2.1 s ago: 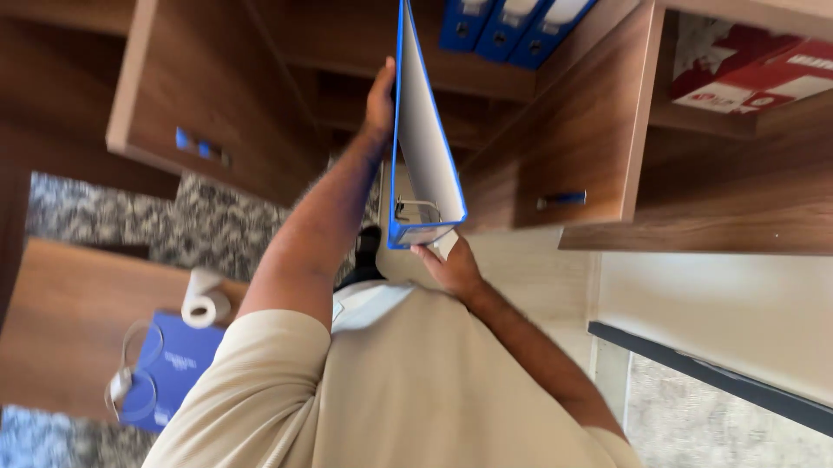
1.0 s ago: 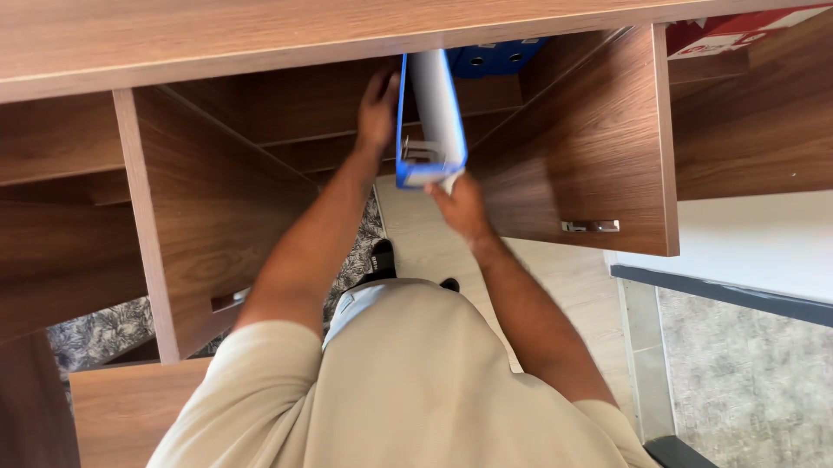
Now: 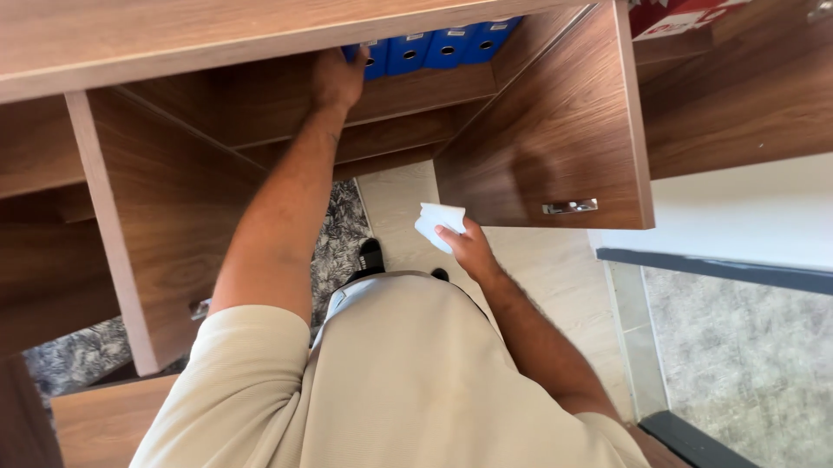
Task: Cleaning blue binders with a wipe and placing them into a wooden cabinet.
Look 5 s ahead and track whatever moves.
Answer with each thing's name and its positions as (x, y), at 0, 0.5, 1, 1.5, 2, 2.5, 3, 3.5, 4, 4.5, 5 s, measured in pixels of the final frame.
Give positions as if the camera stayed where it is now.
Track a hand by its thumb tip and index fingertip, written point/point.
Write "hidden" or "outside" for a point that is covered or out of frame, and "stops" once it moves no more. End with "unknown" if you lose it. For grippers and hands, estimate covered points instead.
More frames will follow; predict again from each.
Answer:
white paper wipe: (440, 224) (485, 259) (466, 235) (444, 121) (331, 112) (253, 115) (449, 100) (341, 106) (317, 126) (295, 144) (285, 159)
left hand: (369, 51)/(339, 34) (417, 267)/(397, 239) (423, 285)/(405, 268) (364, 288)/(351, 272) (289, 277)/(280, 249) (279, 295)/(269, 271) (330, 246)/(325, 223) (357, 230)/(348, 211) (355, 259)/(338, 250) (355, 264)/(341, 256) (343, 304)/(322, 287)
right hand: (439, 230)/(435, 218) (494, 253)/(478, 237) (475, 234)/(467, 216) (435, 140)/(456, 104) (307, 143)/(331, 103) (243, 152)/(247, 110) (420, 117)/(451, 92) (326, 145)/(334, 101) (279, 111)/(279, 75) (305, 170)/(288, 137) (299, 160)/(285, 151)

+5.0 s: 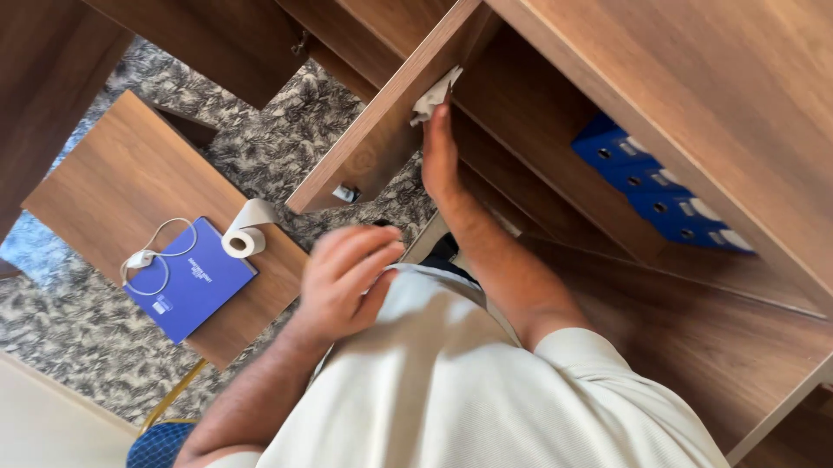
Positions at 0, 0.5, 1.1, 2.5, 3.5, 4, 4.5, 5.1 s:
white paper wipe: (435, 96) (381, 157) (438, 97) (443, 112) (334, 189) (361, 175) (358, 164) (299, 221)
wooden cabinet door with metal handle: (384, 124) (393, 115) (384, 134) (399, 140) (403, 126) (385, 126) (379, 133) (378, 143)
left hand: (394, 270)/(397, 244) (300, 191)/(305, 161) (295, 207)/(306, 178) (303, 219)/(317, 187) (298, 209)/(318, 174) (298, 174)/(319, 146) (291, 154)/(312, 142) (294, 170)/(310, 143)
right hand: (448, 111)/(437, 88) (349, 206)/(386, 149) (405, 131)/(421, 99) (448, 119)/(422, 98) (279, 274)/(323, 199) (326, 219)/(362, 161) (345, 186)/(348, 157) (273, 238)/(324, 188)

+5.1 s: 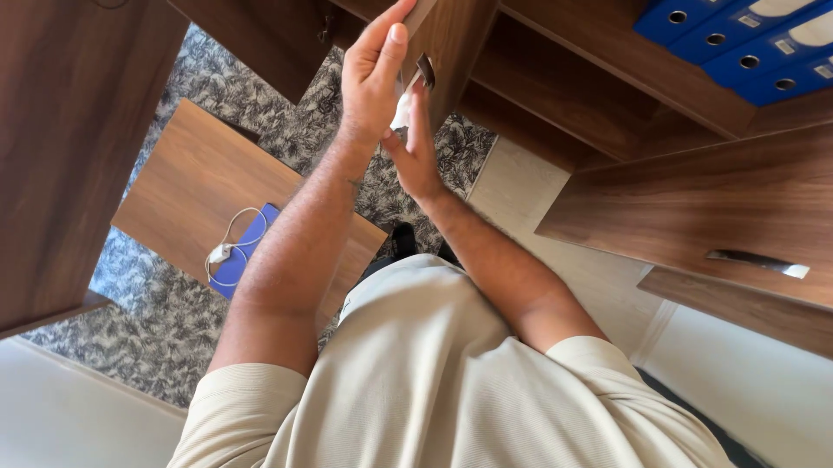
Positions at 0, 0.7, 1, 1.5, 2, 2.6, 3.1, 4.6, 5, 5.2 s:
white paper wipe: (402, 112) (410, 75) (399, 110) (424, 62) (411, 53) (411, 91) (413, 78) (396, 107) (396, 88) (399, 46)
wooden cabinet door with metal handle: (446, 45) (434, 57) (431, 63) (439, 45) (440, 57) (436, 62) (444, 62) (435, 78) (433, 72) (433, 71)
left hand: (399, 33)/(407, 4) (397, 28)/(410, 11) (401, 26)/(409, 27) (400, 26)/(416, 19) (391, 19)/(407, 20) (390, 17)/(399, 34) (388, 20)/(395, 41) (399, 25)/(396, 58) (394, 19)/(396, 53) (393, 19)/(401, 49)
right hand: (383, 130)/(418, 75) (368, 107)/(410, 61) (386, 123)/(407, 100) (381, 106)/(419, 57) (381, 102)/(416, 55) (426, 101)/(420, 80) (402, 111)/(420, 74) (381, 121)/(405, 99) (384, 123)/(401, 84) (378, 124)/(401, 51)

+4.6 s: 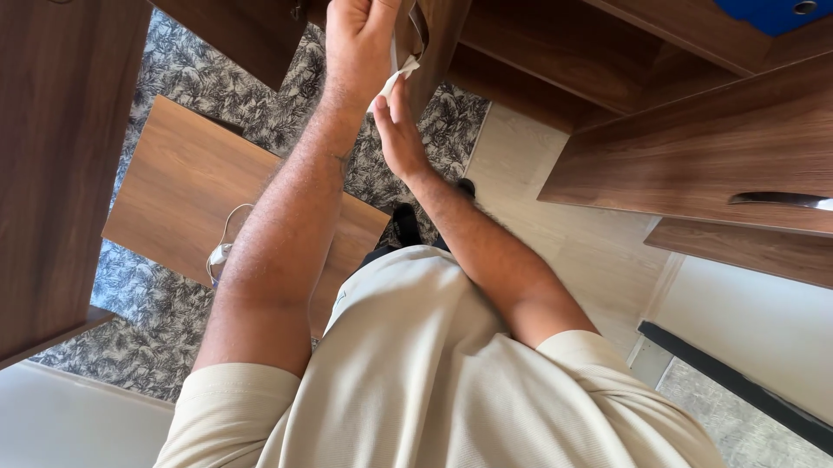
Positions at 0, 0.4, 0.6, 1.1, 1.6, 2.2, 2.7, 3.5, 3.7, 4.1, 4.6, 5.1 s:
white paper wipe: (396, 81) (397, 57) (401, 4) (387, 88) (415, 80) outside outside outside outside outside outside outside
wooden cabinet door with metal handle: (439, 39) (436, 33) (437, 31) (428, 31) (438, 30) outside outside outside outside outside outside outside
left hand: outside/(394, 23) outside/(394, 17) outside/(400, 11) outside outside/(396, 1) outside outside outside (367, 6)/outside (377, 13)/outside (375, 19)/outside (351, 28)/outside
right hand: (383, 97)/(403, 71) (389, 96)/(400, 53) (388, 95)/(402, 12) (398, 97)/(402, 79) (408, 91)/(418, 66) outside outside outside outside outside outside outside

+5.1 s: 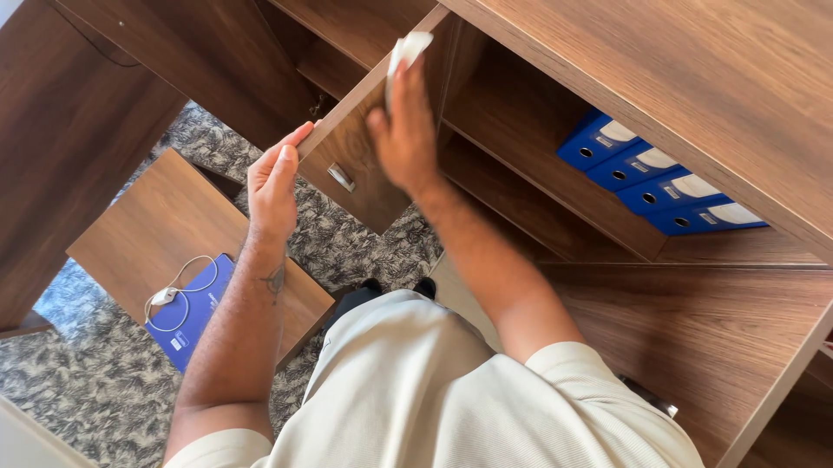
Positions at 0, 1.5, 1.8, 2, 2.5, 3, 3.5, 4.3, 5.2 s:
white paper wipe: (407, 52) (419, 191) (420, 198) (425, 188) (691, 104) (614, 72) (573, 70) outside (505, 11)
wooden cabinet door with metal handle: (368, 137) (350, 91) (350, 91) (350, 91) (350, 91) (350, 91) (350, 91) (350, 91) (421, 33)
left hand: (289, 146)/(306, 126) (190, 278)/(239, 278) (156, 300)/(194, 298) (176, 317)/(203, 313) (401, 251)/(406, 237) (421, 213)/(423, 204) (402, 212)/(408, 200) (339, 230)/(352, 210) (396, 119)/(412, 85)
right hand: (372, 111)/(403, 62) (425, 207)/(427, 190) (425, 208)/(430, 192) (430, 207)/(439, 191) (683, 140)/(696, 102) (618, 115)/(620, 70) (581, 91)/(573, 73) outside (531, 44)/(522, 5)

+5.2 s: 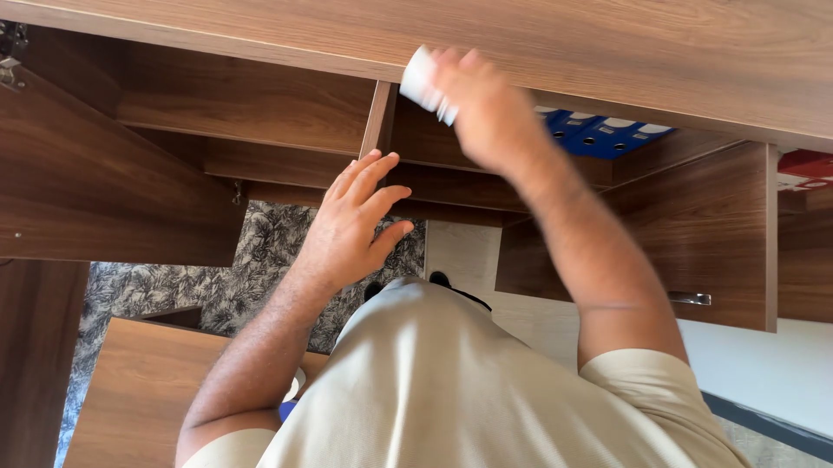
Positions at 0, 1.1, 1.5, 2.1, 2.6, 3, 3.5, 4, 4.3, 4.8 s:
white paper wipe: (426, 83) (603, 73) (600, 81) (601, 81) (575, 76) (562, 69) (563, 63) stops
wooden cabinet door with metal handle: (375, 143) (371, 140) (369, 158) (391, 169) (400, 186) (404, 195) (409, 199) (409, 204) (406, 210) (402, 212)
left hand: (409, 226)/(405, 192) (400, 224)/(401, 196) (377, 279)/(357, 260) (353, 244)/(433, 180) (355, 218)/(407, 164) (375, 212)/(416, 173) (398, 214)/(419, 172) (376, 211)/(414, 167) (365, 212)/(410, 167) (346, 200)/(399, 161)
right hand: (463, 94)/(437, 71) (630, 81)/(619, 63) (621, 92)/(608, 76) (620, 98)/(609, 78) (597, 95)/(585, 74) (581, 88)/(574, 65) (580, 78)/(573, 62) stops

